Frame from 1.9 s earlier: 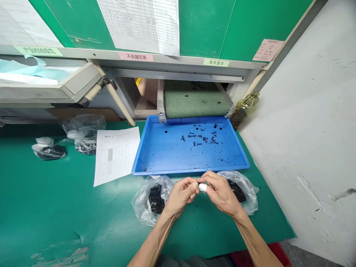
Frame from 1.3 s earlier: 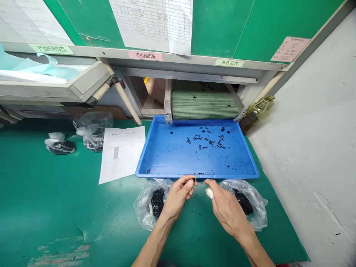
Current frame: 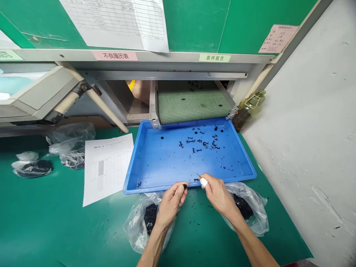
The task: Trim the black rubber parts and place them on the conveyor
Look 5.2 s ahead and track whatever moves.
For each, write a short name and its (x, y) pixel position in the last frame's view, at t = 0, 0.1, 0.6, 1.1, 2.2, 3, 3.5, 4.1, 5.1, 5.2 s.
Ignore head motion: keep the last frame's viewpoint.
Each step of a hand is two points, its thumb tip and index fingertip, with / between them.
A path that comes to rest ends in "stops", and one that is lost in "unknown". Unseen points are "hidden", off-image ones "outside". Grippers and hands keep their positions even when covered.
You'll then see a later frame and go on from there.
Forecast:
thin metal trimming knife: (200, 177) (202, 172) (209, 146) (215, 128) (218, 200) (222, 202) (214, 196) (216, 198) hidden hidden
round black rubber part: (185, 186) (184, 183) (182, 176) (182, 176) hidden hidden hidden hidden hidden hidden
round black rubber part: (222, 131) (222, 131) (222, 131) hidden (198, 190) (201, 192) (195, 192) (192, 183) (186, 178) (184, 179)
left hand: (184, 184)/(189, 185) (183, 182)/(188, 184) (180, 173)/(186, 178) (183, 171)/(184, 171) (197, 194)/(200, 194) (201, 198)/(203, 195) (198, 196)/(199, 195) (194, 184)/(193, 183) (186, 171)/(186, 170) (184, 170)/(184, 172)
right hand: (207, 183)/(198, 183) (209, 176)/(200, 177) (223, 142)/(220, 143) (211, 133)/(211, 133) (204, 200)/(198, 196) (206, 201)/(201, 196) (201, 199)/(198, 198) (206, 195)/(196, 187) (211, 141)/(207, 141) (201, 135)/(201, 135)

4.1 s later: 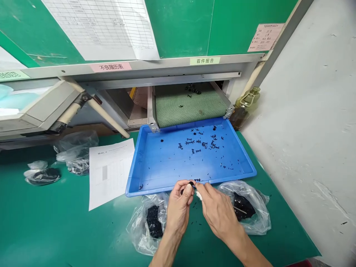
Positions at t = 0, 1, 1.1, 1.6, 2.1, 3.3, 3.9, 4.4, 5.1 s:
thin metal trimming knife: (214, 197) hidden hidden (193, 146) (193, 186) (201, 194) (211, 202) (195, 190) (192, 180)
round black rubber part: (191, 184) (185, 176) (183, 178) hidden hidden hidden hidden hidden hidden
round black rubber part: (195, 133) (195, 133) (195, 133) (186, 150) (184, 183) (191, 195) (189, 188) (189, 188) (186, 179)
left hand: (191, 184)/(191, 183) (184, 172)/(184, 170) (182, 171)/(182, 173) (178, 163)/(180, 161) (180, 185)/(185, 181) (188, 197)/(194, 194) (186, 189)/(190, 185) (189, 189)/(190, 187) (186, 178)/(187, 177)
right hand: (204, 195)/(194, 187) (209, 141)/(205, 142) (199, 136)/(199, 135) (188, 150)/(185, 151) (203, 192)/(191, 177) (192, 199)/(193, 201) (201, 199)/(194, 200) (200, 199)/(194, 201) (196, 184)/(190, 186)

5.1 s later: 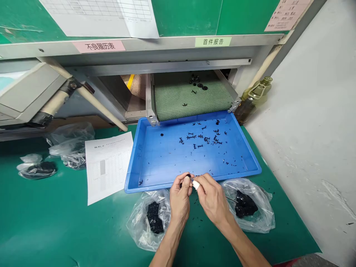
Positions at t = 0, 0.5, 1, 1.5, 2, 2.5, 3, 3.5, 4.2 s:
thin metal trimming knife: (195, 178) (194, 181) (209, 191) (201, 167) (217, 156) (217, 121) (200, 154) (214, 188) (211, 193)
round black rubber part: (217, 122) (217, 122) (217, 122) (217, 122) (217, 122) (210, 134) (196, 155) (193, 193) (190, 200)
left hand: (188, 176)/(189, 175) (188, 179)/(188, 175) (189, 181)/(189, 177) (189, 177)/(189, 174) (185, 174)/(187, 174) (189, 177)/(189, 175) (186, 167)/(192, 166) (190, 196)/(195, 190) (189, 201)/(192, 195)
right hand: (199, 183)/(192, 185) (200, 183)/(194, 187) (200, 184)/(192, 189) (209, 173)/(201, 170) (221, 160)/(213, 159) (216, 125)/(218, 123) (200, 157)/(193, 157) (202, 196)/(193, 192) (197, 200)/(190, 199)

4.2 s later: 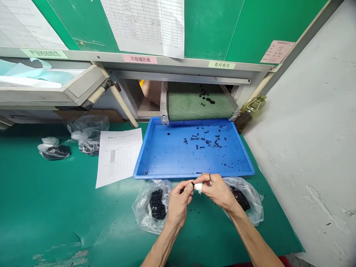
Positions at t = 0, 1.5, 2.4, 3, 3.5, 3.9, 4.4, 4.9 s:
thin metal trimming knife: (210, 180) (198, 188) (195, 191) stops
round black rubber part: (193, 184) (187, 188) (188, 190) (187, 190) (186, 191) (186, 189) (188, 188) (189, 190)
left hand: (193, 183)/(194, 181) (187, 187)/(189, 184) (187, 190)/(191, 188) (189, 192)/(190, 190) (188, 193)/(191, 192) (188, 192)/(190, 190) (190, 191)/(191, 188) (188, 192)/(192, 192)
right hand: (198, 185)/(193, 184) (206, 198)/(196, 183) (201, 198)/(199, 205) (200, 200)/(192, 202) (199, 201)/(191, 207) (198, 199)/(191, 205) (201, 200)/(191, 203) (198, 199)/(192, 206)

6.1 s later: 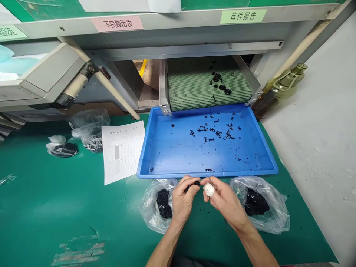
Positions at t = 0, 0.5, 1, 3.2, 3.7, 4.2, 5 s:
thin metal trimming knife: (204, 185) (205, 175) (209, 191) hidden (220, 184) (215, 211) (204, 220)
round black rubber part: (196, 183) (191, 178) (193, 193) hidden hidden hidden hidden
round black rubber part: (172, 125) (172, 125) (172, 125) (184, 118) (200, 151) (207, 213) (191, 220)
left hand: (199, 184)/(201, 180) (191, 177)/(196, 179) (190, 190)/(198, 187) (187, 117)/(185, 114) (200, 152)/(197, 147) (208, 218)/(207, 202) (193, 226)/(187, 206)
right hand: (205, 186)/(200, 186) (214, 185)/(202, 173) (219, 202)/(204, 187) unknown

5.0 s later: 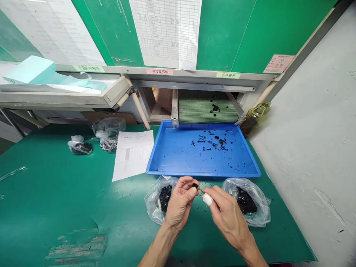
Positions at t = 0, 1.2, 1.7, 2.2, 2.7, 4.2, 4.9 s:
thin metal trimming knife: (203, 191) (202, 188) (203, 183) (203, 183) (216, 186) (205, 185) (206, 193)
round black rubber part: (195, 186) (196, 183) (200, 173) (200, 170) (202, 176) (203, 175) (206, 184)
left hand: (197, 189)/(192, 180) (197, 188)/(195, 183) (201, 182)/(198, 178) (201, 182)/(198, 178) (201, 189)/(200, 186) (200, 184)/(196, 182) (201, 191)/(199, 189)
right hand: (211, 196)/(201, 199) (206, 191)/(201, 198) (208, 187)/(207, 195) (205, 186)/(203, 192) (207, 186)/(207, 190) (214, 195)/(201, 184) (212, 199)/(201, 192)

